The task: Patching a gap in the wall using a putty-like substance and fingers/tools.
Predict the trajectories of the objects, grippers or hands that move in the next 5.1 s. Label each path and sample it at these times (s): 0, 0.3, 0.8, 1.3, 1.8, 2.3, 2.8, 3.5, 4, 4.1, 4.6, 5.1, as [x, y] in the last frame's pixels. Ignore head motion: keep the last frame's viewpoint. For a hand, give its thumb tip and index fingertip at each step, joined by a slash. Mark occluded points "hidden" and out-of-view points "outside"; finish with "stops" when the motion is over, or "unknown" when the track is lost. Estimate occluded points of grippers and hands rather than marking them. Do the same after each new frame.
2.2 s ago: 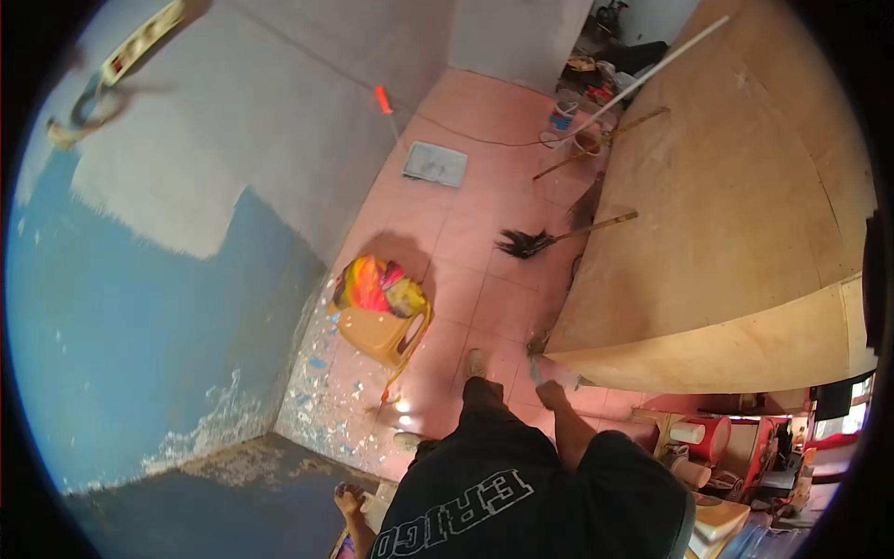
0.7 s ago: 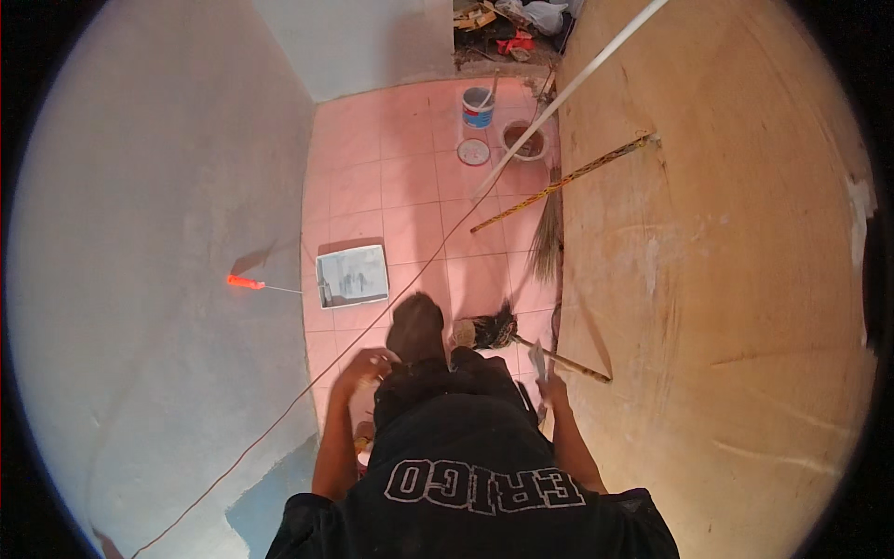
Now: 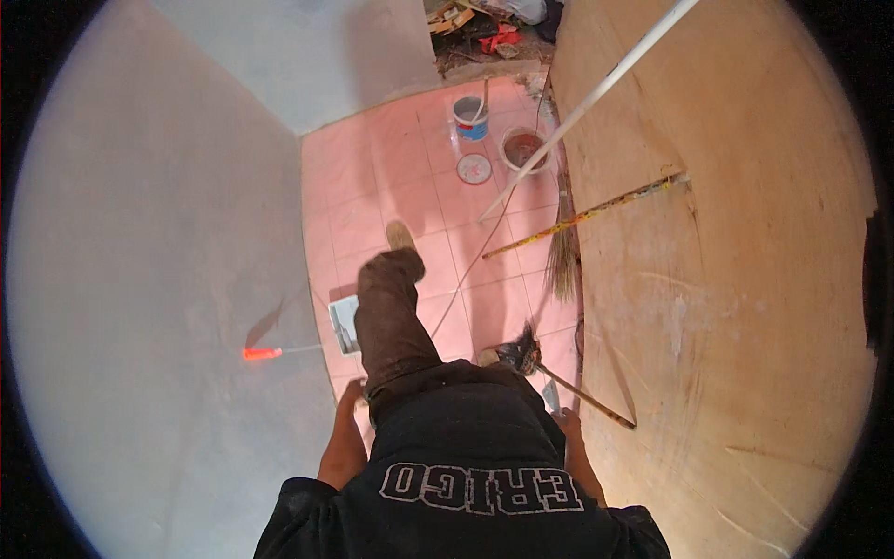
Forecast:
metal putty knife: [553, 401] [549, 359] [560, 334] [473, 253] [477, 167] [421, 162] [353, 160] [462, 52] [453, 29] [442, 33] [416, 45] [387, 57]
small clear plastic tub of grey putty: [508, 52] [508, 52] [508, 52] [508, 52] [508, 52] [508, 52] [500, 59] [488, 26] [446, 13] [441, 16] [420, 18] [402, 36]
left hand: [369, 382]/[366, 376] [337, 335]/[340, 332] [300, 209]/[303, 207] [320, 186]/[322, 189] [348, 113]/[351, 119] [467, 65]/[463, 71] [493, 70]/[491, 77] [474, 42]/[477, 46] [434, 31]/[454, 33] [430, 33]/[453, 36] [414, 34]/[442, 44] [400, 50]/[427, 62]
right hand: [549, 412]/[556, 411] [541, 368]/[549, 370] [546, 338]/[563, 347] [463, 260]/[479, 265] [466, 169]/[471, 178] [422, 192]/[413, 198] [361, 157]/[340, 163] [456, 47]/[463, 56] [443, 30]/[451, 33] [432, 35]/[438, 38] [399, 47]/[405, 51] [370, 60]/[375, 64]

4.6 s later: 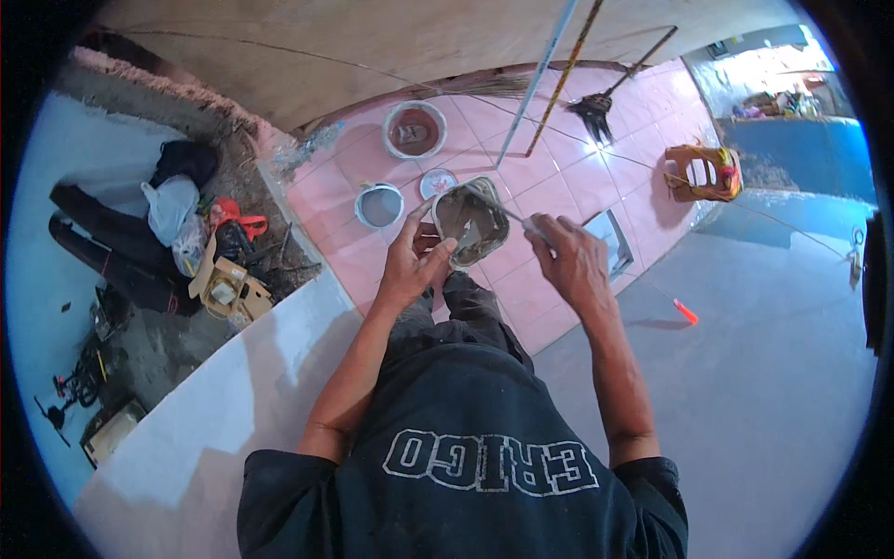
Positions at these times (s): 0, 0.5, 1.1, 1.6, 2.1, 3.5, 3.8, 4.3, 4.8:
metal putty knife: [514, 217] [537, 255] [643, 255] [659, 260] [698, 211] [744, 159] [744, 153] [724, 142] [732, 128]
small clear plastic tub of grey putty: [469, 222] [518, 238] [622, 243] [663, 239] [690, 184] [743, 132] [751, 138] [735, 140] [739, 130]
left hand: [455, 242]/[430, 204] [492, 253]/[477, 213] [595, 249]/[582, 218] [639, 241]/[631, 218] [669, 187]/[660, 169] [733, 131]/[721, 119] [738, 135]/[730, 130] [721, 133]/[715, 135] [726, 120]/[722, 123]
right hand: [537, 237]/[540, 224] [557, 276]/[561, 265] [647, 274]/[650, 270] [662, 279]/[662, 285] [699, 226]/[699, 231] [750, 169]/[740, 167] [748, 164]/[741, 164] [726, 144]/[721, 151] [731, 126]/[727, 131]

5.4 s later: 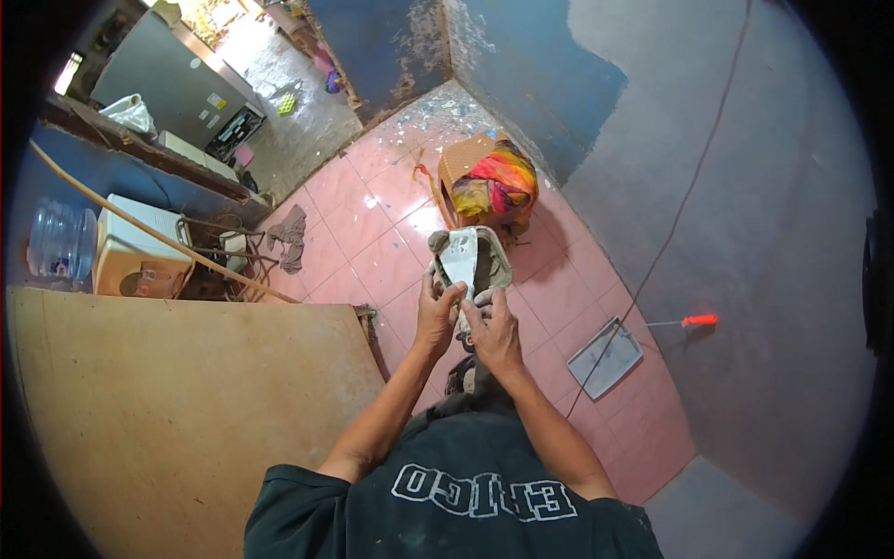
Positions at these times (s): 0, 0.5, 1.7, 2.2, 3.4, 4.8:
metal putty knife: [461, 273] [432, 193] [374, 52] [393, 22] [398, 24] [395, 29]
small clear plastic tub of grey putty: [472, 264] [446, 181] [383, 50] [404, 18] [408, 22] [404, 27]
left hand: [459, 282]/[445, 259] [426, 190]/[421, 178] [368, 50]/[374, 54] [389, 18]/[395, 21] [394, 18]/[397, 28] [389, 23]/[395, 31]
right hand: [467, 302]/[481, 302] [450, 147]/[448, 136] [395, 20]/[394, 16] outside outside outside

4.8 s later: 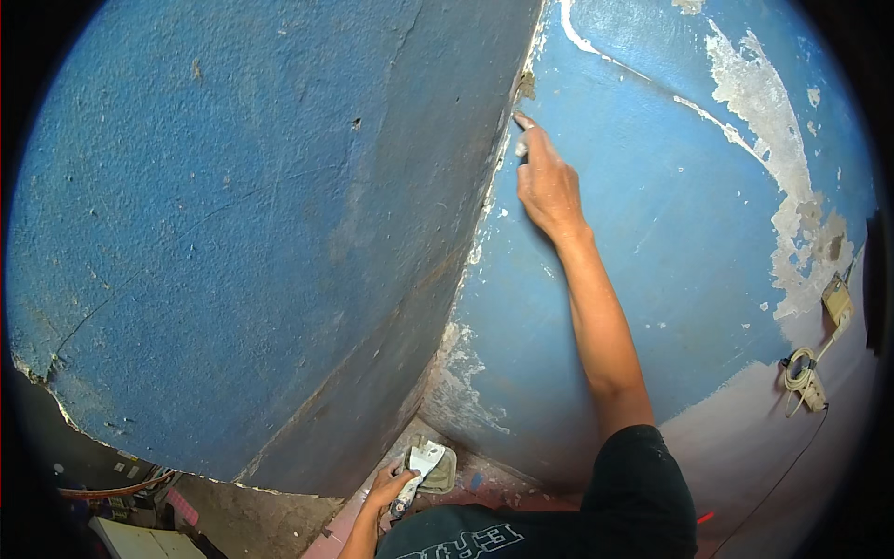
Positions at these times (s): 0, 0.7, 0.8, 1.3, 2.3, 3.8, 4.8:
metal putty knife: [418, 471] [428, 456] [429, 450] [436, 462] [422, 462] [421, 469] [410, 477]
small clear plastic tub of grey putty: [430, 467] [442, 450] [443, 444] [447, 455] [435, 458] [434, 464] [423, 472]
left hand: [416, 474]/[405, 459] [425, 459]/[416, 441] [426, 453]/[415, 432] [437, 461]/[430, 440] [421, 463]/[409, 448] [421, 470]/[408, 455] [411, 478]/[396, 464]
right hand: [534, 163]/[529, 146] [508, 326]/[498, 309] [485, 393]/[475, 381] [467, 446]/[458, 427] [533, 153]/[534, 141] [544, 143]/[539, 129] [504, 217]/[500, 210]

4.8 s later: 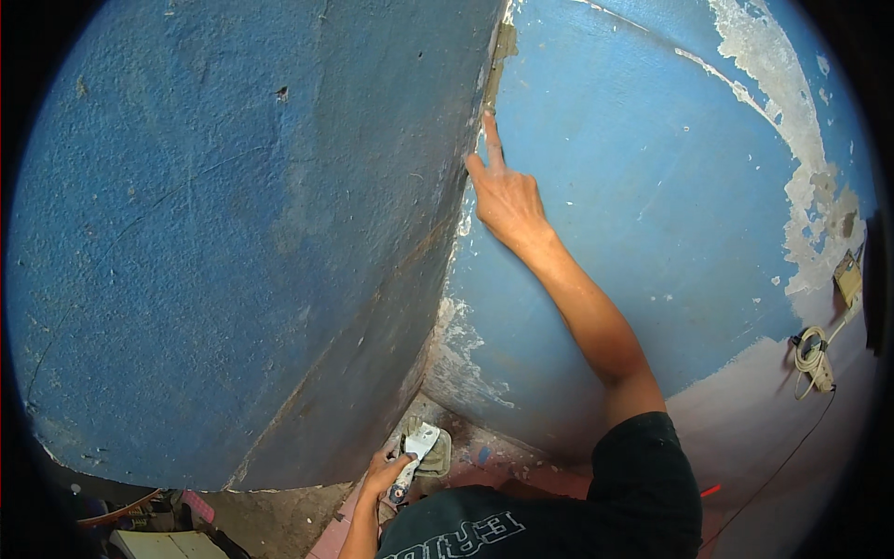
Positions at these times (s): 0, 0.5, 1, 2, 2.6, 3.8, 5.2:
right hand: [495, 180]/[490, 173] [504, 149]/[500, 138] [526, 53]/[525, 40] [510, 112]/[504, 96] [522, 105]/[512, 86] [494, 152]/[495, 141] [504, 113]/[500, 101]

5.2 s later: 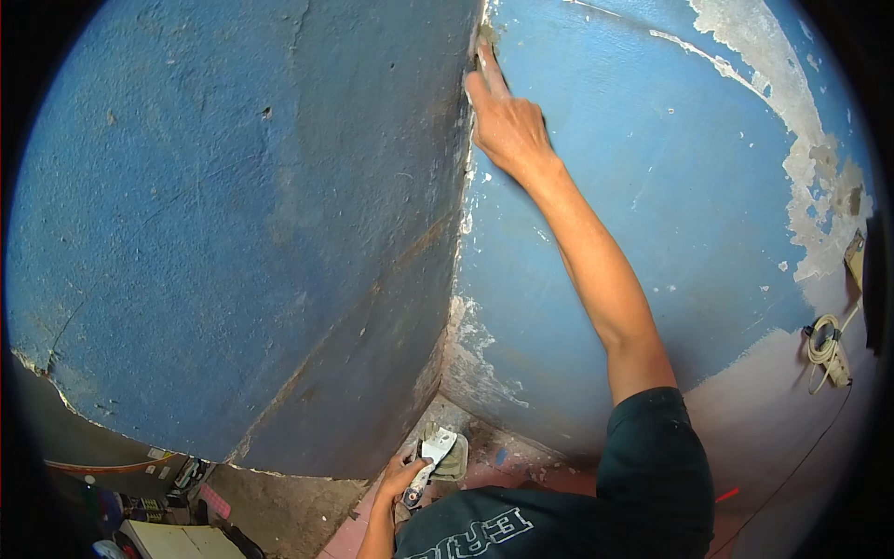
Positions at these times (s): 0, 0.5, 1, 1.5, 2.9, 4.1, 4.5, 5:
metal putty knife: [430, 460] [424, 464] [437, 460] [433, 453] [423, 446] [432, 426] [431, 430] [420, 430]
small clear plastic tub of grey putty: [443, 454] [438, 460] [451, 457] [449, 449] [430, 438] [438, 421] [437, 425] [428, 426]
left hand: [427, 462]/[422, 449] [419, 467]/[411, 454] [433, 461]/[425, 450] [429, 460]/[428, 442] [426, 453]/[410, 417] [431, 429]/[412, 417] [429, 433]/[410, 421] [420, 434]/[405, 419]
right hand: [493, 111]/[487, 100] [479, 177]/[474, 167] [481, 209]/[478, 194] [500, 269]/[497, 245] [442, 444]/[439, 425] [478, 182]/[473, 173] [482, 191]/[485, 185] [488, 184]/[487, 179]

